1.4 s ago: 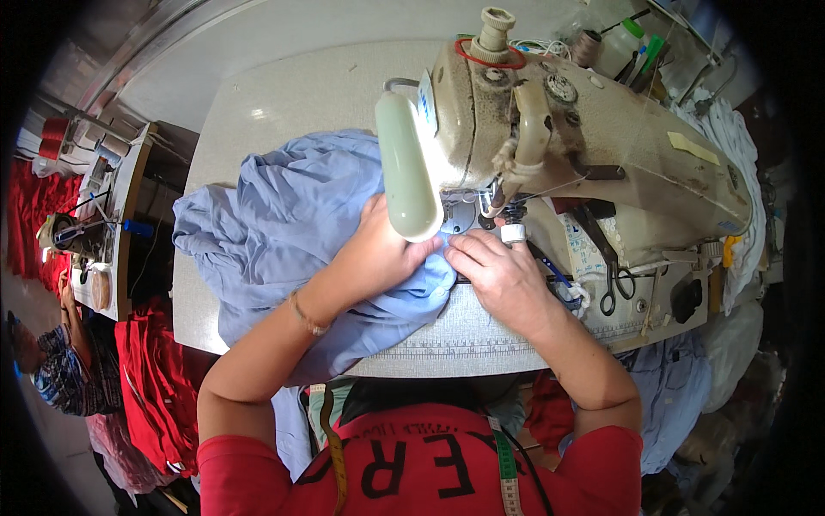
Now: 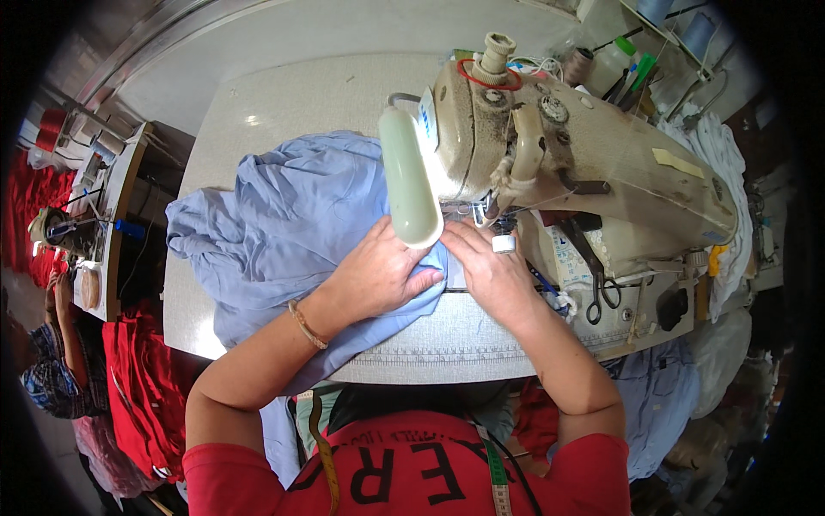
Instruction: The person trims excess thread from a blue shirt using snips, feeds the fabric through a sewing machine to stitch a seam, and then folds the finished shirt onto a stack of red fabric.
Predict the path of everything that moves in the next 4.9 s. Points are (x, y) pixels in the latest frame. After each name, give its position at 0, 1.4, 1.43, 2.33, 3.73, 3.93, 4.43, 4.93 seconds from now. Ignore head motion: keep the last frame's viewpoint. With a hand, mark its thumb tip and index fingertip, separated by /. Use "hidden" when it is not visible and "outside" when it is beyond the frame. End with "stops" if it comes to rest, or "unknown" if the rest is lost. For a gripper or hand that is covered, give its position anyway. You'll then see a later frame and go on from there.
right hand: (463, 253)/(447, 236) (735, 213)/(728, 206) (735, 210)/(727, 204) (728, 234)/(720, 224) (652, 288)/(662, 265) (647, 287)/(649, 266) (650, 286)/(663, 263) (650, 284)/(669, 261)

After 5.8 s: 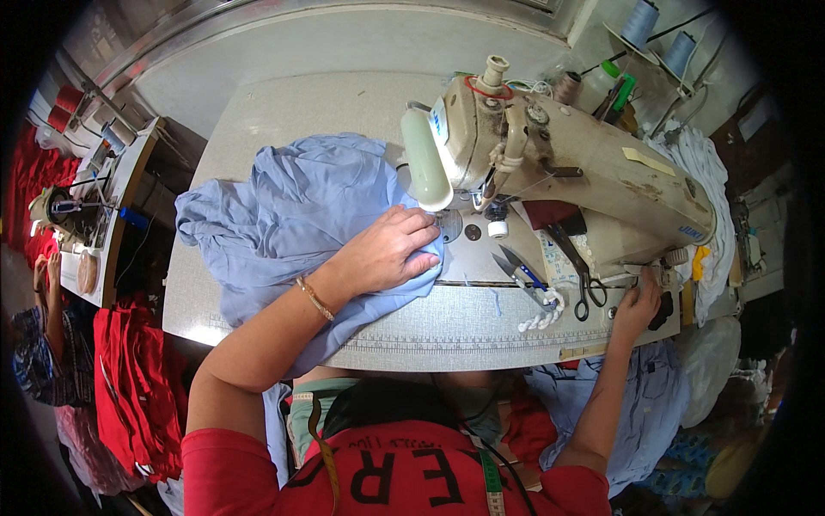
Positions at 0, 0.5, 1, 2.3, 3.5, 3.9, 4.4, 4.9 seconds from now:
light blue button-up shirt: (305, 241) (306, 242) (312, 234) (264, 257) (258, 274) (260, 290) (265, 289) (270, 290)
thread snips with blue handle: (522, 271) (522, 271) hidden (489, 261) (425, 311) (415, 379) (426, 369) (446, 375)
left hand: (435, 262)/(434, 234) (434, 265)/(437, 236) (438, 237)/(440, 221) (376, 268)/(375, 259) (378, 328)/(380, 320) (383, 347)/(381, 332) (403, 343)/(403, 341) (409, 340)/(411, 350)
right hand: (636, 289)/(647, 267) (632, 292)/(634, 270) (718, 202)/(718, 202) (497, 273)/(489, 258) (403, 318)/(409, 284) (420, 336)/(411, 342) (418, 331)/(418, 331) (427, 342)/(433, 342)

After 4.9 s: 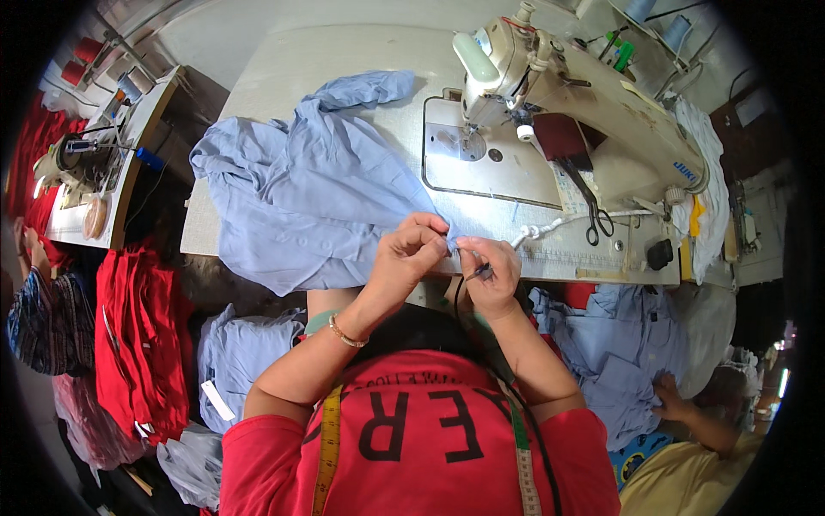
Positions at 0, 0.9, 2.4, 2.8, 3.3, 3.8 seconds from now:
thread snips with blue handle: (482, 271) (496, 255) (494, 242) (487, 253) (481, 252) hidden
left hand: (443, 244)/(445, 255) (457, 245)/(460, 249) (457, 256)/(451, 238) (457, 255)/(448, 230) stops
right hand: (459, 249)/(468, 241) (489, 267)/(502, 258) (476, 255)/(479, 231) (471, 263)/(474, 245) (470, 261)/(475, 249) (488, 239)/(490, 229)

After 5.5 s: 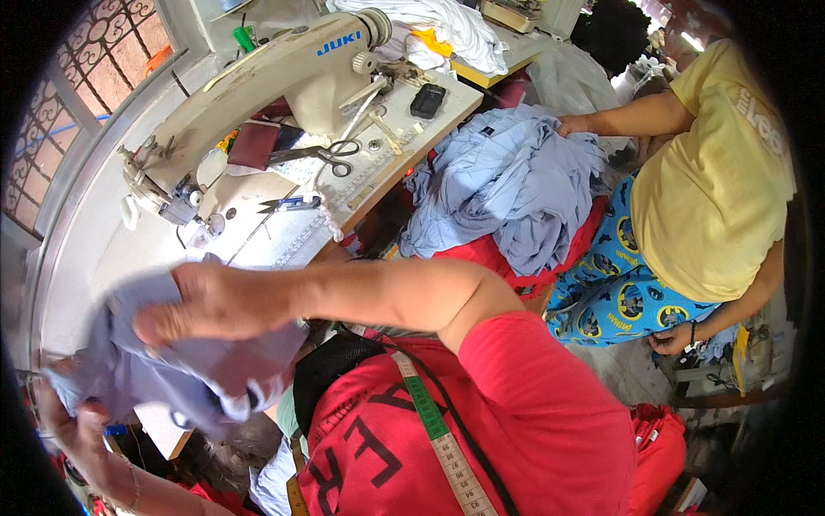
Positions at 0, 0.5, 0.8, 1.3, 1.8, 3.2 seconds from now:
light blue button-up shirt: (174, 355) (223, 406) (233, 373) (165, 435) hidden (345, 515)
right hand: (135, 333)/(154, 346) (295, 391)/(266, 361) (236, 200)/(228, 178) (48, 191)/(40, 193) unknown

